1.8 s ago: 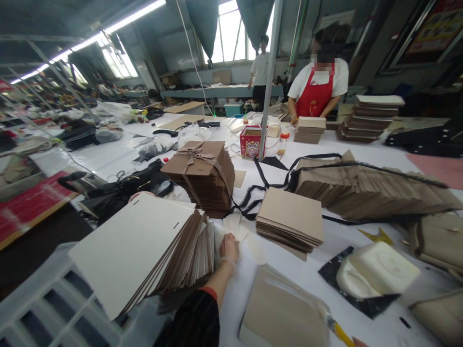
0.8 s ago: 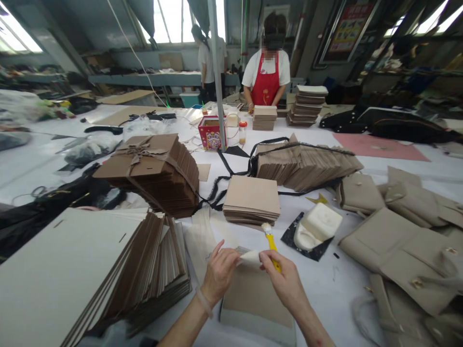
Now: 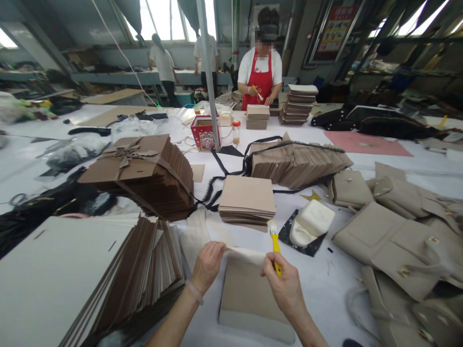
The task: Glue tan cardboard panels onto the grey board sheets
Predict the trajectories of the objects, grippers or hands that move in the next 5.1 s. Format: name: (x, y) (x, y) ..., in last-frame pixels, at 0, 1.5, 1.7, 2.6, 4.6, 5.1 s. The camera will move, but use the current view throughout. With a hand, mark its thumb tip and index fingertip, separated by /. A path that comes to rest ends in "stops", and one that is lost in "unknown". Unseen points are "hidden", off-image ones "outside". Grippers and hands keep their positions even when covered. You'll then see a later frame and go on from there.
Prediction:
yellow-handled glue brush: (276, 246) (305, 268) (301, 263) (299, 258) hidden hidden
thin white fabric strip: (246, 256) (258, 278) (257, 266) (257, 260) (256, 261) (234, 264)
grey slotted board sheet: (55, 277) (55, 277) (55, 277) (55, 277) (55, 277) (41, 278)
left hand: (223, 251)/(226, 250) (238, 272)/(233, 280) (235, 260)/(232, 267) (235, 254)/(231, 262) (235, 267)/(239, 260) (122, 279)/(102, 261)
right hand: (265, 259)/(263, 267) (285, 278)/(288, 287) (282, 268)/(285, 276) (280, 265)/(282, 272) unknown

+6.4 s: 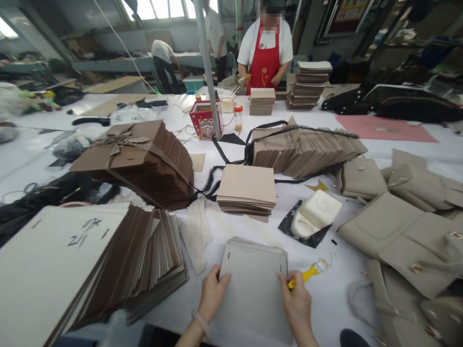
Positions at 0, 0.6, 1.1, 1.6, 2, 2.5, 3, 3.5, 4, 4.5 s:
yellow-handled glue brush: (307, 274) (311, 264) (316, 272) (322, 243) (316, 233) (315, 239) (295, 184) (236, 161) (278, 158) (323, 188)
grey slotted board sheet: (252, 291) (256, 280) (262, 278) (258, 265) stops
left hand: (229, 273)/(227, 275) (230, 267)/(226, 257) (231, 269)/(226, 257) (229, 258)/(226, 247) (230, 258)/(230, 250) (241, 233)/(244, 221) (258, 208)/(255, 189) (257, 203)/(254, 188) (254, 200)/(255, 188) (254, 204)/(251, 199)
right hand: (281, 275)/(288, 284) (282, 269)/(286, 270) (296, 277)/(295, 267) (322, 250)/(317, 240) (315, 236)/(309, 229) (310, 251)/(308, 242) (303, 182)/(298, 183) (239, 151)/(243, 161) (276, 156)/(277, 162) (329, 185)/(322, 187)

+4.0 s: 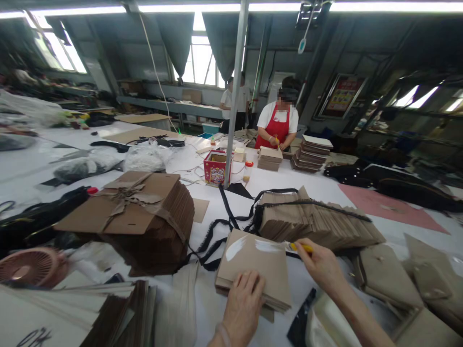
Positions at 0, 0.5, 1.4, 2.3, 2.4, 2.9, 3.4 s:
yellow-handled glue brush: (298, 248) (377, 344) outside outside outside outside outside
tan cardboard panel: (255, 264) (255, 268) outside outside outside outside outside
left hand: (264, 299)/(267, 280) (264, 308)/(262, 300) outside outside outside outside outside
right hand: (297, 247)/(295, 250) outside/(372, 334) outside outside outside outside outside

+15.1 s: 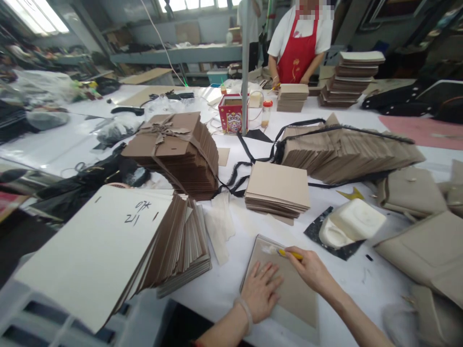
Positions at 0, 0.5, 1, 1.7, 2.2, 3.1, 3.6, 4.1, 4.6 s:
yellow-handled glue brush: (288, 254) (347, 270) (410, 297) (353, 238) (356, 254) stops
thin white fabric strip: (282, 234) (282, 234) (298, 247) (302, 240) (316, 276) (280, 261) (280, 259) stops
left hand: (280, 299)/(286, 279) (282, 279)/(283, 274) (301, 244)/(295, 240) (300, 230)/(301, 231) (317, 267)/(319, 268) (268, 248)/(260, 255) (265, 245)/(258, 251) stops
right hand: (288, 253)/(283, 255) (351, 272)/(343, 269) (417, 300)/(403, 293) (353, 238)/(348, 237) (347, 270)/(332, 258) (316, 267)/(317, 279) (314, 263)/(314, 275) stops

